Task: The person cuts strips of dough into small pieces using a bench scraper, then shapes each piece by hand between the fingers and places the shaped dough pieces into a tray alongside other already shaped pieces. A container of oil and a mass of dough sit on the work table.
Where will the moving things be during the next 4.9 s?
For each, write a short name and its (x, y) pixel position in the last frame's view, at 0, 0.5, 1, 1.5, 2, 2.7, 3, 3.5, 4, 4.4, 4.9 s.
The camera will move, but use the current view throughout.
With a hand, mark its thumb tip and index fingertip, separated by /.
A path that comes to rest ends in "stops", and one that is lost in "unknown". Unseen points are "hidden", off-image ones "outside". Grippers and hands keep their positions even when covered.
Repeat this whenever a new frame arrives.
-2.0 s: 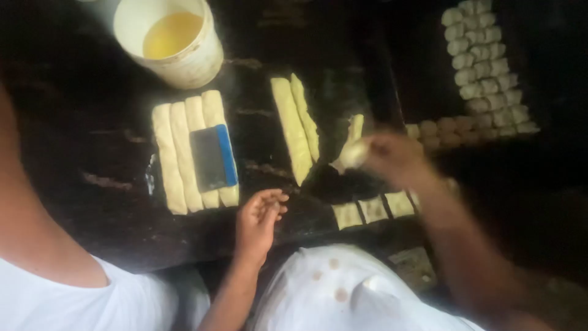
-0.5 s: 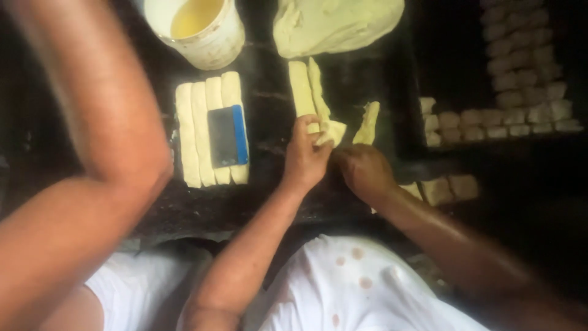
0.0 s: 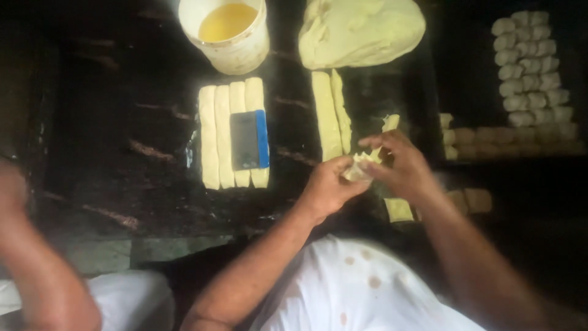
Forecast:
small dough square: (362, 165) (357, 172) (388, 170) (398, 167) (469, 113) (459, 114) stops
small dough square: (399, 210) (399, 210) (399, 210) (399, 210) (399, 210) (399, 210) (399, 210) (374, 195) (371, 151) (382, 139) (389, 162)
left hand: (367, 181)/(365, 174) (357, 172)/(356, 159) (383, 181)/(380, 153) (383, 176)/(383, 164) (364, 182)/(365, 164) (334, 186)/(332, 179) (347, 189)/(343, 178) (372, 207)/(371, 195) (379, 156)/(372, 143) (399, 129)/(399, 121) (396, 169)/(394, 166)
right hand: (364, 167)/(364, 144) (363, 196)/(361, 185) (390, 168)/(393, 156) (401, 174)/(403, 169) (460, 117)/(462, 114) (457, 120)/(455, 110) (458, 122)/(454, 98) (378, 202)/(382, 195) (391, 165)/(395, 158) (374, 197)/(369, 198) (395, 153)/(396, 144)

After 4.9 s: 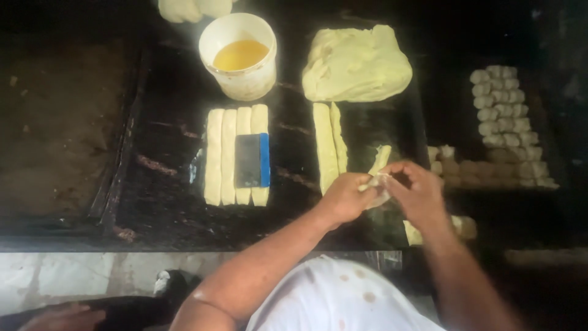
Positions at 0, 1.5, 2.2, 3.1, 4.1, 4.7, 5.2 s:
small dough square: (378, 188) (368, 183) (353, 180) (360, 208) (453, 146) stops
left hand: (385, 196)/(383, 194) (369, 180)/(369, 174) (351, 176)/(357, 176) (329, 188)/(332, 173) (320, 196)/(322, 188) (326, 198)/(325, 192) (323, 203)/(322, 195)
right hand: (384, 182)/(385, 173) (377, 201)/(379, 196) (363, 202)/(360, 187) (365, 207)/(369, 191) (456, 146)/(452, 140) (459, 137)/(456, 132) (426, 220)/(425, 204)

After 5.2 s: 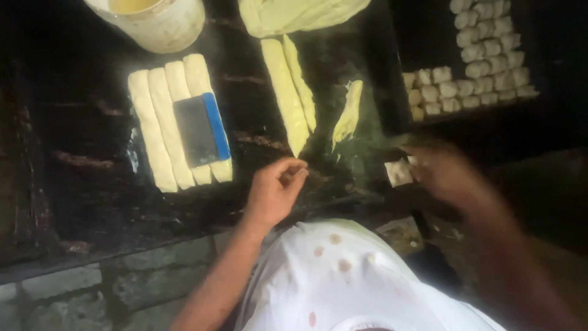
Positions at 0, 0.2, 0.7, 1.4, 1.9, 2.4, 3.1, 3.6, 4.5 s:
small dough square: (399, 173) (389, 185) (383, 168) (373, 137) (367, 142) (366, 156) (379, 159) (338, 161) (341, 158)
left hand: (304, 173)/(302, 164) (323, 183)/(322, 175) (340, 114)/(338, 102) (360, 148)/(365, 134) (354, 134)/(363, 129) (358, 153)/(362, 147) (311, 169)/(301, 170) (335, 171)/(323, 136) (333, 149)/(332, 139)
right hand: (412, 168)/(410, 151) (392, 192)/(399, 181) (331, 142)/(342, 124) (383, 132)/(391, 117) (362, 161)/(371, 139) (365, 147)/(358, 136) (381, 151)/(377, 136) (343, 151)/(340, 141) (348, 186)/(342, 179)

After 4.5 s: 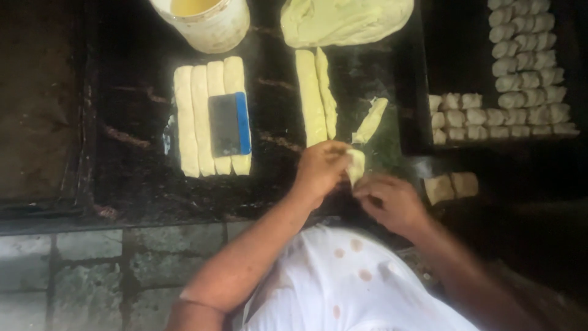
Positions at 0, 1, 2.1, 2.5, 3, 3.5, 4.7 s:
small dough square: (356, 166) (361, 166) (489, 98) stops
small dough square: (439, 188) (439, 188) (439, 188) (439, 188) (367, 182) (349, 177) (360, 173)
left hand: (353, 160)/(354, 150) (360, 169)/(359, 165) (329, 172)/(327, 174) (327, 175)/(325, 177) (368, 184)/(370, 174) (344, 169)/(354, 172) (362, 171)/(360, 158)
right hand: (364, 197)/(359, 190) (367, 171)/(364, 154) (494, 101)/(497, 97) (457, 176)/(454, 169) (383, 189)/(373, 168) (353, 192)/(353, 181) (369, 190)/(368, 184)

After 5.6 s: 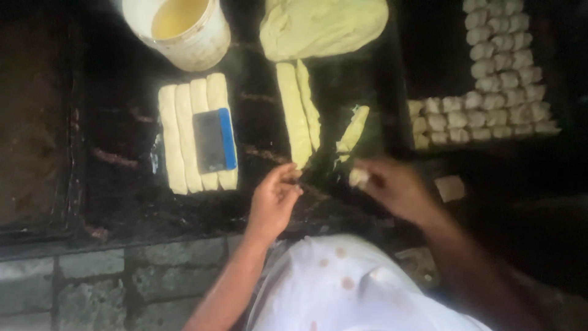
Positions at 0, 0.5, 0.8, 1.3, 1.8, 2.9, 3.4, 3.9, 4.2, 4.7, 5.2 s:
small dough square: (359, 177) (418, 87) (411, 84) (408, 91) stops
small dough square: (450, 188) (450, 188) (450, 188) (450, 188) (402, 203) (317, 186) (319, 176) (340, 184) (348, 180) (450, 66) (425, 76)
left hand: (297, 189)/(296, 165) (293, 192)/(291, 175) (297, 190)/(295, 174) (298, 185)/(299, 175) (351, 195)/(352, 182) (318, 191)/(315, 184) (325, 181)/(336, 164) (334, 186)/(319, 143) (299, 179)/(299, 149) (274, 190)/(276, 173) (277, 192)/(279, 178)
right hand: (362, 188)/(356, 163) (438, 84)/(431, 70) (411, 88)/(406, 78) (484, 122)/(480, 120) (409, 205)/(408, 176) (338, 186)/(334, 176) (334, 194)/(333, 176) (346, 189)/(344, 169) (362, 173)/(362, 159) (474, 76)/(487, 55) (428, 74)/(427, 73)

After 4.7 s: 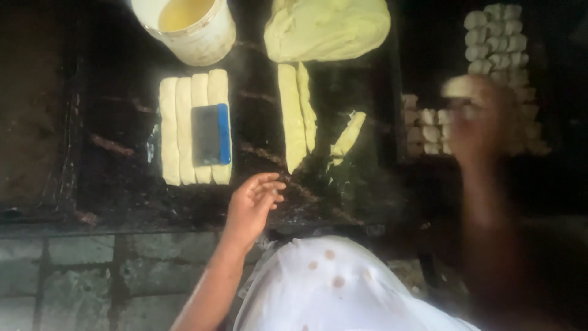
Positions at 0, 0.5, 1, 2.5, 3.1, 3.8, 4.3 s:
small dough square: (458, 87) (429, 96) (436, 102) hidden (460, 106) stops
long pale dough strip: (221, 126) (221, 126) (221, 126) (247, 166) (327, 210) (394, 198) (384, 200)
left hand: (274, 194)/(278, 177) (277, 196)/(281, 182) (261, 198)/(262, 188) (240, 187)/(229, 162) (278, 217)/(271, 212) (355, 202)/(350, 205) (338, 204)/(337, 205)
right hand: (478, 100)/(492, 81) (431, 94)/(430, 93) (439, 97)/(440, 92) (291, 178)/(287, 150) (406, 200)/(413, 186) (428, 198)/(434, 177) (384, 214)/(400, 190)

